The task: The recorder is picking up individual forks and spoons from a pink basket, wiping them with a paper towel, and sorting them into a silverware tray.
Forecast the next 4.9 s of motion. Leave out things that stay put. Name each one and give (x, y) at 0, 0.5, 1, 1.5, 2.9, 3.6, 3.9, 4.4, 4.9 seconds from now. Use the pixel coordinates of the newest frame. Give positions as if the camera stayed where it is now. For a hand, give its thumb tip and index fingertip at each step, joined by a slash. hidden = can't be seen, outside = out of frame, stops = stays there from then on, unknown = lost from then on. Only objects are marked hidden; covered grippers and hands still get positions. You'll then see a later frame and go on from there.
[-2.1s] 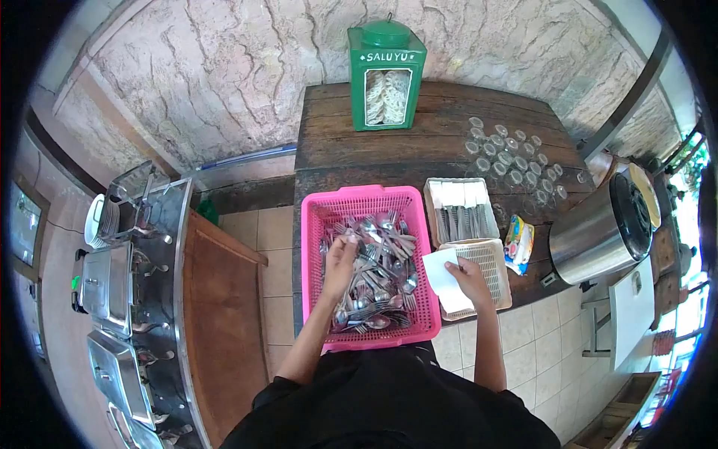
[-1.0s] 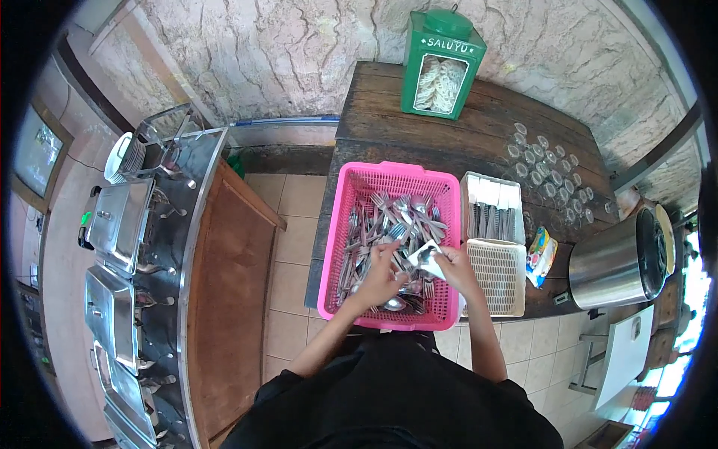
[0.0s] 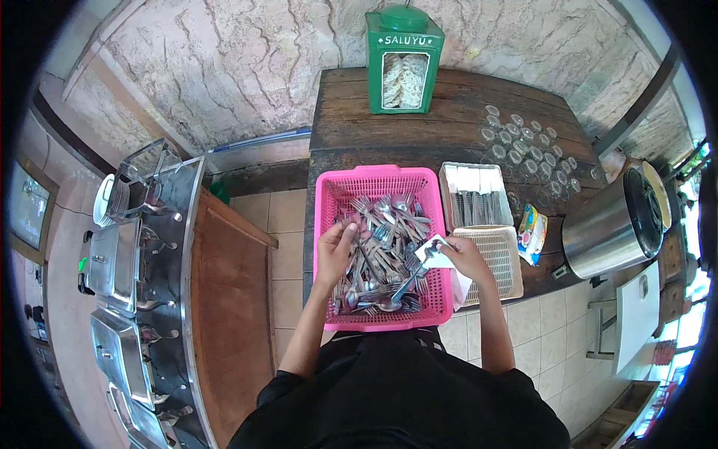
white paper napkin: (435, 255) (430, 261) (425, 259) (428, 251) (422, 270) (413, 273) (415, 276) (424, 285) (416, 275)
metal spoon: (413, 275) (405, 279) (406, 278) (405, 262) (390, 293) (374, 280) (379, 274) hidden hidden
metal fork: (357, 238) (403, 262) (404, 271) (408, 256) (383, 291) (371, 280) (376, 272) hidden hidden
left hand: (355, 227)/(360, 218) (411, 265)/(404, 250) (406, 264)/(400, 258) (405, 265)/(408, 268) (395, 254)/(411, 264) (388, 256)/(393, 261) (394, 265)/(388, 255) (400, 274)/(401, 263) (395, 277)/(403, 259)
right hand: (440, 248)/(437, 246) (432, 254)/(430, 258) (428, 254)/(427, 255) (426, 245)/(426, 244) (411, 258)/(405, 252) (404, 274)/(403, 268) (405, 278)/(407, 272) (406, 275)/(403, 268) (409, 255)/(412, 263)

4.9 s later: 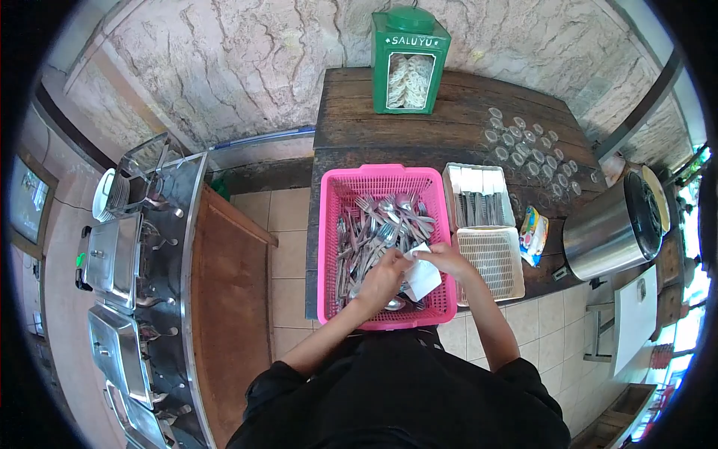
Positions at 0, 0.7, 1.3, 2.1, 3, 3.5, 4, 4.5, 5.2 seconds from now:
white paper napkin: (421, 274) (413, 270) (419, 263) (424, 265) (450, 255) (487, 240) (497, 225) (497, 220) (504, 187)
metal spoon: hidden hidden (394, 269) hidden (426, 263) hidden hidden hidden (496, 209)
metal fork: hidden hidden (392, 268) hidden (424, 262) hidden hidden hidden (495, 209)
left hand: (401, 275)/(408, 257) (396, 266)/(392, 257) (404, 267)/(403, 268) (399, 270)/(404, 253) (441, 266)/(435, 256) (476, 254)/(458, 236) (488, 237)/(487, 241) (492, 232)/(488, 230) (497, 213)/(492, 206)
right hand: (415, 254)/(416, 261) (407, 271)/(406, 264) (415, 253)/(414, 256) (414, 252)/(415, 254) (451, 245)/(448, 246) (481, 248)/(481, 238) (492, 237)/(486, 232) (495, 233)/(494, 230) (505, 191)/(504, 191)

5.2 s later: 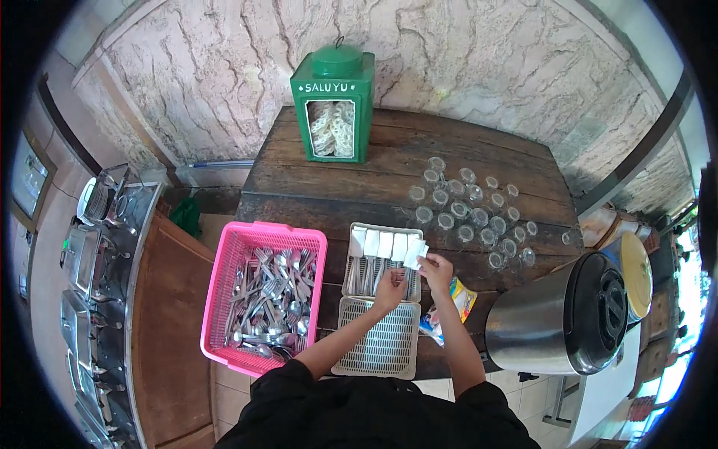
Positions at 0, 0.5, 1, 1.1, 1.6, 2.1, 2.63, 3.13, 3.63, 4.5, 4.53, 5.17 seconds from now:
white paper napkin: hidden hidden hidden hidden (450, 309) (450, 307) (451, 311) (438, 325) (363, 323) (300, 326) stops
left hand: (406, 282)/(402, 272) (405, 276)/(404, 268) (412, 277)/(411, 270) (414, 280)/(416, 274) (432, 327)/(435, 324) (438, 321)/(439, 317) (450, 298)/(450, 296) (430, 292)/(439, 299) (356, 323)/(361, 320) (276, 316)/(281, 315) (272, 314)/(277, 312) (242, 331)/(246, 328)
right hand: (419, 258)/(421, 256) (415, 249)/(418, 246) (426, 253)/(433, 251) (435, 268)/(439, 267) (445, 335)/(449, 326) (441, 332)/(450, 322) (455, 318)/(463, 314) (451, 322)/(456, 318) (387, 330)/(387, 325) (296, 329)/(304, 317) (296, 326)/(304, 315) (296, 314)/(306, 310)

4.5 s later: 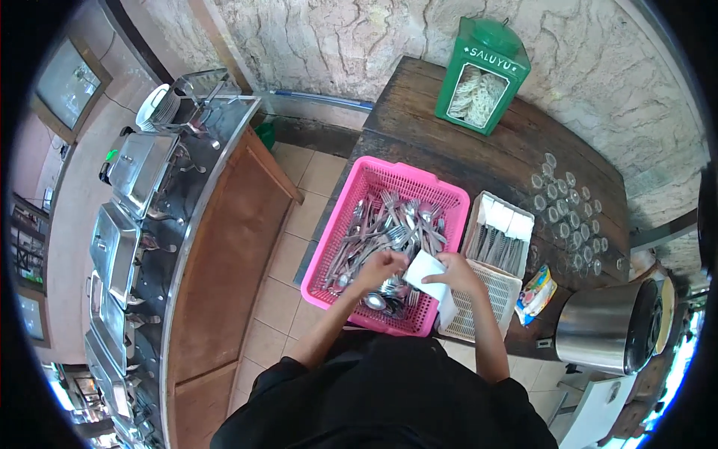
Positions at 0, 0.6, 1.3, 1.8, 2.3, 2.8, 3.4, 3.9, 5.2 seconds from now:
white paper napkin: (429, 278) (428, 276) (431, 277) (433, 282) (449, 282) (450, 285) (441, 279) (437, 277) (408, 280)
metal spoon: hidden hidden (404, 246) (411, 266) (421, 282) (416, 277) (417, 271) (413, 267) (371, 278)
metal fork: hidden hidden hidden hidden (404, 271) (414, 269) (422, 269) (417, 265) (368, 276)
left hand: (404, 262)/(405, 261) (346, 274)/(351, 271) (402, 249)/(405, 248) (410, 269)/(420, 254) (396, 265)/(400, 261) (414, 270)/(421, 270) (412, 273)/(417, 273) (404, 270)/(409, 277) (405, 254)/(406, 264)
right hand: (426, 279)/(433, 269) (427, 266)/(433, 265) (437, 267)/(436, 267) (432, 266)/(431, 263) (456, 271)/(455, 269) (457, 275)/(457, 272) (448, 266)/(447, 265) (438, 266)/(442, 260) (418, 264)/(419, 254)

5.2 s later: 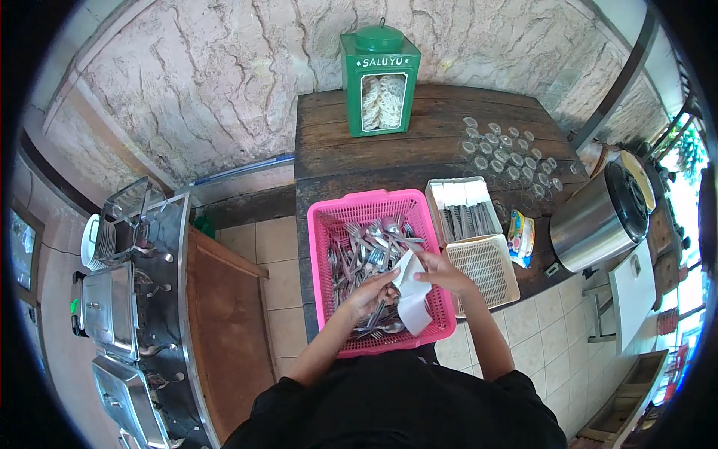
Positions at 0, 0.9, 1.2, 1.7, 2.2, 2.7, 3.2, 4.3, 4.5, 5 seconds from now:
metal spoon: (379, 308) hidden hidden (384, 285) (384, 286) (384, 287) (384, 288) hidden hidden (390, 288)
metal fork: (376, 308) hidden hidden (382, 284) (382, 285) (382, 286) (382, 287) hidden hidden (388, 287)
left hand: (396, 271)/(401, 279) (397, 293)/(408, 279) (397, 294)/(406, 272) (401, 284)/(399, 283) (397, 288)/(404, 274) (401, 285)/(403, 277) (395, 285)/(395, 274) (393, 285)/(393, 285) (390, 285)/(387, 278) (394, 290)/(397, 279)
right hand: (413, 272)/(408, 264) (410, 289)/(408, 283) (414, 272)/(417, 277) (411, 289)/(411, 278) (413, 283)/(409, 278) (419, 270)/(415, 272) (411, 292)/(410, 285) (404, 284)/(406, 278) (403, 289)/(405, 283) (411, 274)/(409, 272)

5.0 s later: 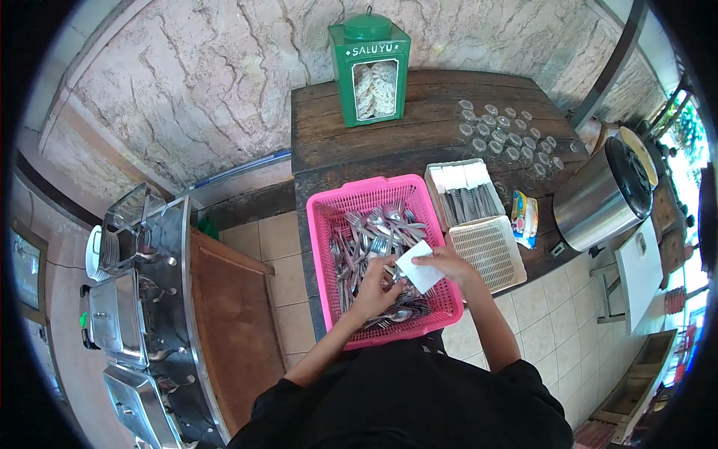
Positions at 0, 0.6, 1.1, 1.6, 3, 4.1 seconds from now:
white paper napkin: (420, 266) (425, 264) (424, 272) (422, 266) (486, 180) (476, 173)
metal spoon: (394, 276) (399, 277) (384, 305) (398, 278) (480, 208) hidden
metal fork: (392, 275) (397, 276) (381, 305) (395, 277) (478, 208) hidden
left hand: (398, 278)/(400, 266) (395, 280)/(401, 285) (406, 274)/(408, 273) (410, 274)/(409, 262) (483, 220)/(475, 214) (493, 211)/(487, 212)
right hand: (414, 260)/(412, 259) (418, 261)/(416, 257) (418, 271)/(415, 267) (418, 272)/(419, 268) (486, 185)/(486, 186) (508, 202)/(512, 196)

